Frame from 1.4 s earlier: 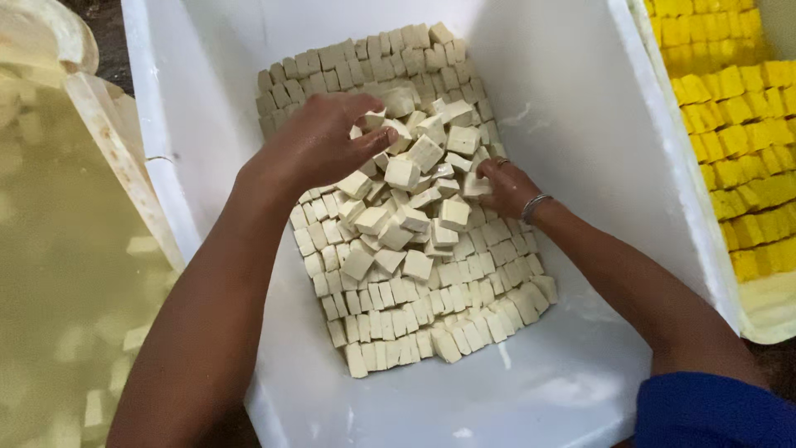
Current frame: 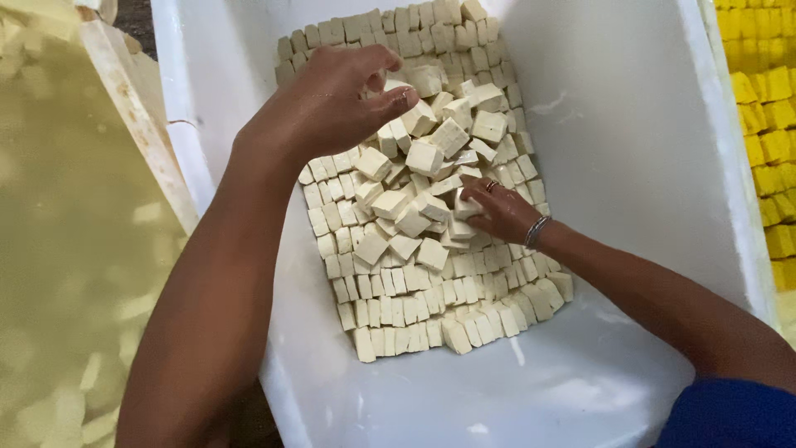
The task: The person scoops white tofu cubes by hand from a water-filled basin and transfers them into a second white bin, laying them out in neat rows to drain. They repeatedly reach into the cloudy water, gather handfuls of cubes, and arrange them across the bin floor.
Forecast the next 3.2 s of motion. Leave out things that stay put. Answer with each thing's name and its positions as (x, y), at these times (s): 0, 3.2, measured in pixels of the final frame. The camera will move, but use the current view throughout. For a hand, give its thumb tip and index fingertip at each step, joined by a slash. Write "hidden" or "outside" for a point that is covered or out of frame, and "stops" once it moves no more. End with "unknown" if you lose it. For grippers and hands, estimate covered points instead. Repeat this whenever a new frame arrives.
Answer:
handful of white tofu cubes: (468, 203) (411, 290)
left hand: (414, 97)/(395, 69) (389, 83)/(375, 85)
right hand: (467, 221)/(464, 197) (421, 299)/(401, 291)

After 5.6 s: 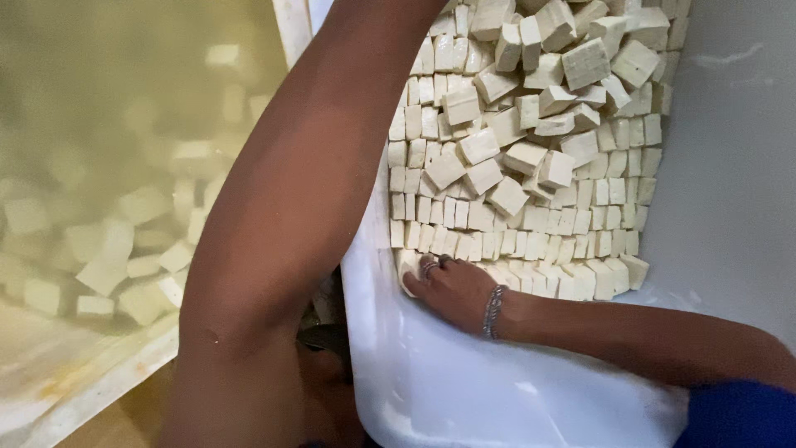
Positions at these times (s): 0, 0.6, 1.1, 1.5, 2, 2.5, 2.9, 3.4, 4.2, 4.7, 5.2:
handful of white tofu cubes: (507, 197) (507, 197) (507, 197) (484, 177) (479, 145) (469, 137) (446, 163) (431, 150) (617, 257) (606, 264) (641, 261)
right hand: (427, 293)/(409, 272) (413, 276)/(407, 251) (509, 178)/(516, 155) (470, 189)/(478, 168) (473, 159)/(491, 135) (453, 155)/(467, 133) (434, 190)/(450, 154) (422, 179)/(422, 136) (614, 265)/(580, 243) (582, 276)/(590, 250) (559, 201)/(561, 164)

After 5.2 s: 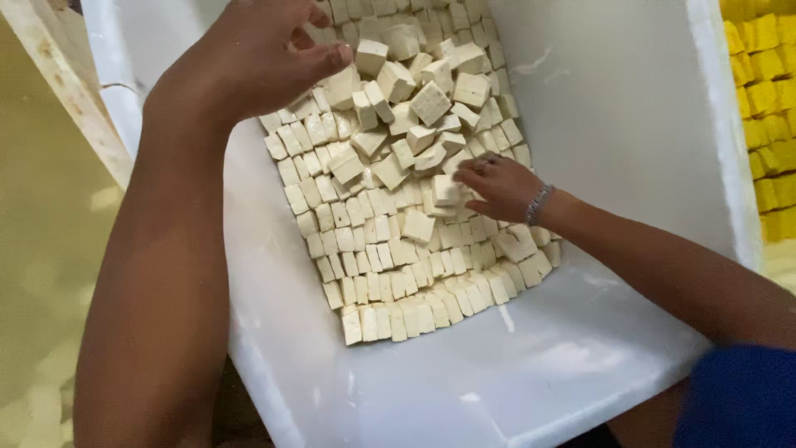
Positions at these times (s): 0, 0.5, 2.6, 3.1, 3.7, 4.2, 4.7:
handful of white tofu cubes: (458, 163) (462, 167) (477, 263) (472, 268) (483, 252) stops
handful of white tofu cubes: (430, 103) (430, 103) (430, 103) (430, 103) (428, 91) (399, 69) (389, 78)
left hand: (350, 51)/(323, 16) (350, 52)/(327, 12) (334, 51)/(306, 43) (334, 63)/(303, 25) (342, 56)/(315, 26) (347, 54)/(325, 24) (351, 48)/(327, 20)
right hand: (466, 207)/(455, 176) (463, 184)/(466, 160) (487, 268)/(468, 257) (489, 284)/(446, 265) (427, 108)/(416, 86) (390, 88)/(391, 59) (395, 98)/(387, 66)

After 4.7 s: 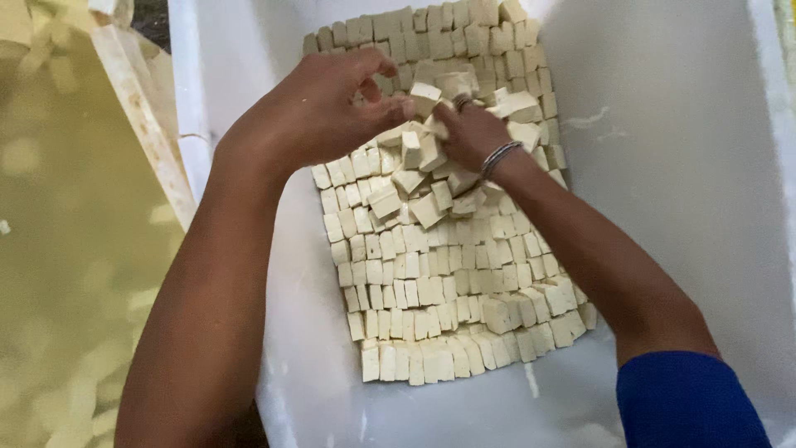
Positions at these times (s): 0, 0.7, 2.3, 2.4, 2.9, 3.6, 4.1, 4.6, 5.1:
handful of white tofu cubes: (439, 126) (418, 146) (455, 329) (449, 331) (465, 322) stops
handful of white tofu cubes: (427, 209) (427, 209) (427, 209) (427, 209) (426, 207) (425, 209) (439, 154) (431, 161) (430, 160)
handful of white tofu cubes: hidden hidden (415, 151) (415, 151) (415, 151) (415, 151) (415, 151) (403, 152) (395, 153)
left hand: (408, 107)/(387, 76) (416, 107)/(388, 71) (393, 108)/(375, 91) (402, 120)/(387, 89) (395, 215)/(383, 170) (393, 198)/(388, 162) (397, 199)/(388, 162) (416, 140)/(415, 123) (406, 149)/(380, 125)
right hand: (442, 139)/(438, 108) (438, 176)/(417, 144) (481, 351)/(438, 329) (483, 351)/(434, 328) (441, 200)/(429, 189) (430, 217)/(416, 212) (436, 174)/(431, 145) (434, 181)/(418, 163) (436, 171)/(419, 162)

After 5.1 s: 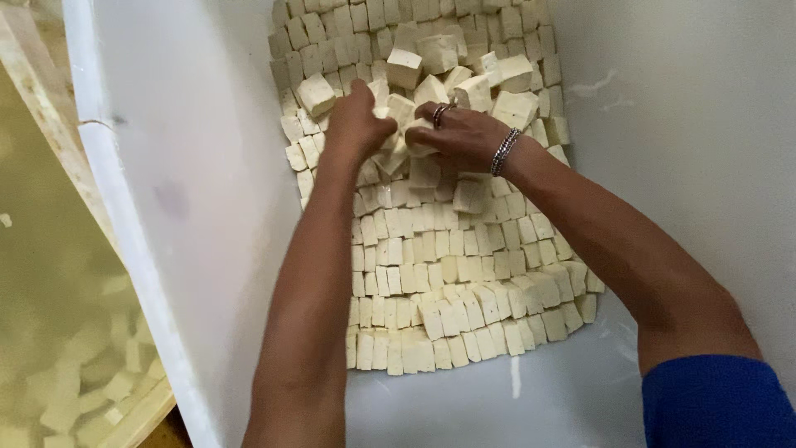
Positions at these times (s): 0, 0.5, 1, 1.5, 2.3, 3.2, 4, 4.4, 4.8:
handful of white tofu cubes: (420, 136) (435, 114) (437, 147) (409, 164) (389, 305) (393, 318) (418, 316) stops
handful of white tofu cubes: (384, 128) (397, 137) (408, 151) (364, 170) (350, 206) (365, 296) (370, 300) (372, 303) (381, 304)
white tofu cube: hidden hidden hidden hidden (469, 184) (469, 184) (453, 191) (458, 191) (453, 194)
left hand: (395, 123)/(367, 97) (410, 145)/(405, 127) (410, 175)/(401, 138) (363, 188)/(359, 159) (356, 203)/(356, 188) (360, 290)/(356, 282) (371, 298)/(360, 287) (386, 294)/(373, 283) (398, 292)/(381, 280)
right hand: (429, 147)/(409, 137) (447, 137)/(441, 97) (445, 161)/(451, 127) (424, 185)/(404, 165) (417, 309)/(390, 293) (385, 311)/(372, 302) (448, 191)/(439, 177) (465, 176)/(462, 168) (468, 180)/(454, 166)

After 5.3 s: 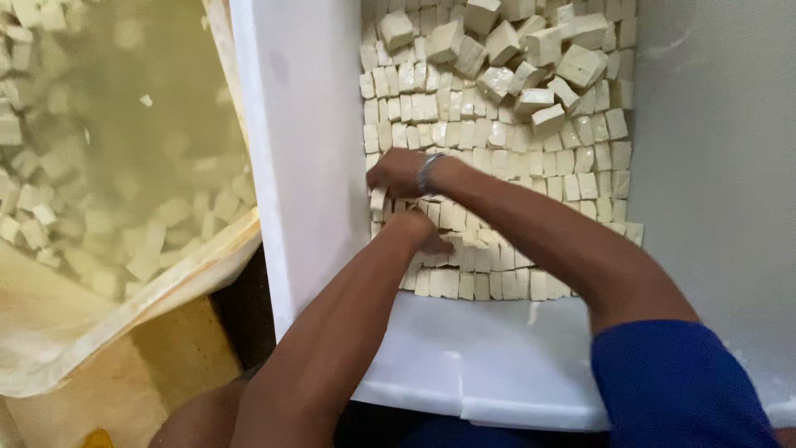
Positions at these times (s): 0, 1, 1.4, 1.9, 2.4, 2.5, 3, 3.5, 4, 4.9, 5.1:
white tofu cube: (378, 199) hidden hidden (386, 231) (386, 231) (386, 231) (386, 231) (386, 231) (386, 231) hidden hidden
handful of white tofu cubes: (580, 66) (580, 66) (580, 66) (591, 52) (553, 36) (544, 41) outside outside outside (598, 229) (593, 226)
handful of white tofu cubes: (444, 41) (444, 41) (444, 41) (444, 41) (452, 43) (446, 20) (415, 37) (422, 54) (480, 63) (537, 225) (548, 239)
left hand: (453, 255)/(425, 229) (393, 234)/(394, 238) (398, 244)/(397, 244) (432, 102)/(432, 90) (451, 67)/(445, 46) (442, 42)/(433, 25) (410, 50)/(405, 36) (420, 76)/(428, 47) (474, 102)/(479, 53) (547, 225)/(536, 200) (578, 244)/(552, 226)
right hand: (389, 190)/(376, 188) (442, 249)/(455, 238) (449, 215)/(454, 210) (578, 89)/(569, 68) (541, 68)/(564, 47) (526, 76)/(551, 48) (563, 23)/outside (512, 45)/(503, 8) (521, 30)/outside (612, 243)/(580, 226) (593, 237)/(579, 223)

